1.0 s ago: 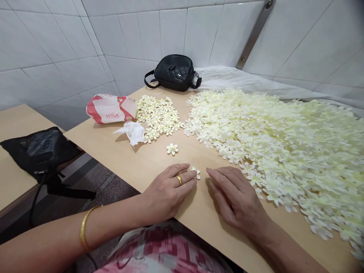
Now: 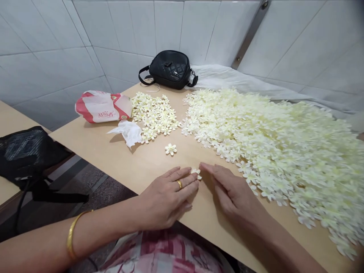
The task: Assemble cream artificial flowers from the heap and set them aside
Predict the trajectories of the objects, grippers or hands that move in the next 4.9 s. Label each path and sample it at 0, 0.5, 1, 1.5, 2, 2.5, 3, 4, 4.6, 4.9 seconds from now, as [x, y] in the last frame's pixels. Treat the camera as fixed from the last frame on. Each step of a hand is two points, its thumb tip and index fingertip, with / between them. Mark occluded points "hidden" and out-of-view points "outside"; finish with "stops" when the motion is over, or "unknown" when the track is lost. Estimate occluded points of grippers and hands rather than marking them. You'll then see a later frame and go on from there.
cream artificial flower: [196, 174] [198, 185] [197, 178] [196, 179] [214, 157] [236, 145] [219, 144] [231, 141] [229, 146] [240, 141]
left hand: [192, 207]/[204, 189] [189, 212]/[205, 199] [199, 209]/[198, 205] [198, 214]/[198, 205] [207, 158]/[206, 152] [242, 144]/[231, 142] [221, 146]/[221, 144] [234, 138]/[231, 143] [236, 144]/[234, 156] [227, 134]/[233, 145]
right hand: [216, 181]/[199, 167] [225, 201]/[212, 186] [213, 201]/[196, 184] [207, 177]/[203, 179] [220, 154]/[222, 162] [241, 141]/[232, 152] [229, 155]/[216, 145] [236, 147]/[229, 141] [231, 151]/[224, 138] [240, 145]/[238, 154]

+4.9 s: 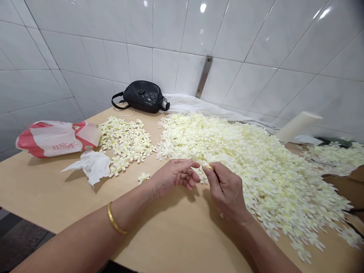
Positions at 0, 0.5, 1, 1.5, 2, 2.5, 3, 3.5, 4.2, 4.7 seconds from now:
cream artificial flower: [206, 167] [196, 169] [194, 170] [202, 172] [198, 171] [194, 169] [195, 170] [197, 172] [197, 171] [193, 172]
left hand: [194, 162]/[202, 170] [196, 164]/[199, 172] [193, 161]/[196, 165] [206, 174]/[200, 174] [201, 174]/[199, 172] [196, 167]/[191, 169] [197, 176]/[194, 167] [201, 174]/[197, 169] [198, 168]/[192, 176] [194, 164]/[193, 173]
right hand: [206, 171]/[207, 179] [203, 171]/[196, 165] [200, 173]/[194, 172] [208, 163]/[196, 160] [202, 165]/[191, 164] [197, 173]/[191, 169] [201, 167]/[198, 177] [202, 166]/[201, 178] [203, 169]/[200, 168] [198, 174]/[193, 176]

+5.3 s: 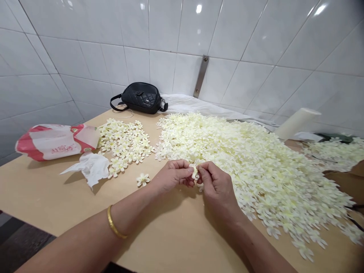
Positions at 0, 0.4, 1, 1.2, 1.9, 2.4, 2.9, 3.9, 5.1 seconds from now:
right hand: [201, 170]/[198, 177] [199, 169]/[197, 174] [198, 173]/[193, 171] [198, 173]/[192, 175] [197, 172]/[195, 181] [200, 171]/[196, 174] [194, 175]/[194, 173] [199, 166]/[200, 173] [200, 174]/[192, 173]

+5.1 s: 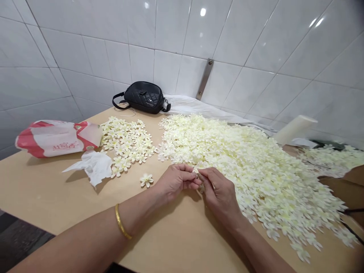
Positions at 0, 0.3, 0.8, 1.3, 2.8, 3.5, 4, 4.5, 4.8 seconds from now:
right hand: [204, 177]/[196, 175] [206, 179]/[195, 174] [207, 178]/[197, 176] [206, 179]/[197, 178] [205, 178]/[199, 184] [204, 179]/[197, 181] [204, 176]/[201, 179] [222, 166]/[219, 168] [253, 144]/[246, 141]

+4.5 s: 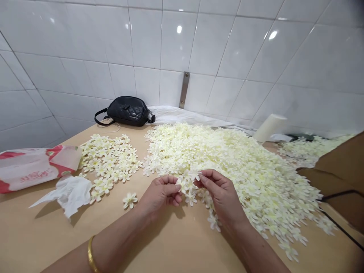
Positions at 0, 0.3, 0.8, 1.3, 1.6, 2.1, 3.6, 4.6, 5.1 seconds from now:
left hand: [183, 187]/[178, 184] [184, 186]/[177, 186] [182, 186]/[178, 188] [182, 186]/[183, 188] [183, 186]/[183, 188] [184, 189]/[183, 190] [180, 187]/[178, 185] [177, 182]/[173, 182] [182, 184]/[184, 184]
right hand: [202, 176]/[200, 177] [229, 150]/[223, 147] [188, 189]/[182, 190] [192, 195]/[186, 199] [191, 192]/[184, 196] [189, 190]/[184, 200] [189, 190]/[187, 195] [197, 182]/[197, 185] [195, 186]/[194, 190]

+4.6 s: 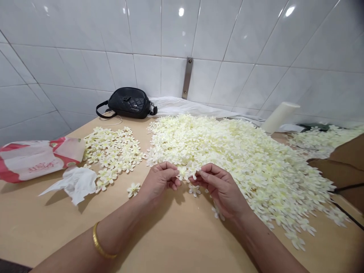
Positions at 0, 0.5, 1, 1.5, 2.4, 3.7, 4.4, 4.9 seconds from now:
cream artificial flower: [187, 174] [190, 175] [188, 178] [189, 181] [190, 181] [188, 177] [186, 176] [189, 178]
left hand: [181, 173]/[177, 172] [186, 174]/[188, 174] [189, 177]/[185, 181] [190, 178]/[186, 183] [192, 182]/[191, 186] [189, 183]/[186, 173] [187, 177]/[186, 182] [187, 175]/[187, 183]
right hand: [201, 172]/[202, 176] [199, 176]/[199, 180] [195, 176]/[193, 179] [193, 175]/[197, 186] [195, 176]/[189, 177] [195, 175]/[192, 179] [193, 182]/[187, 183] [197, 185]/[191, 191]

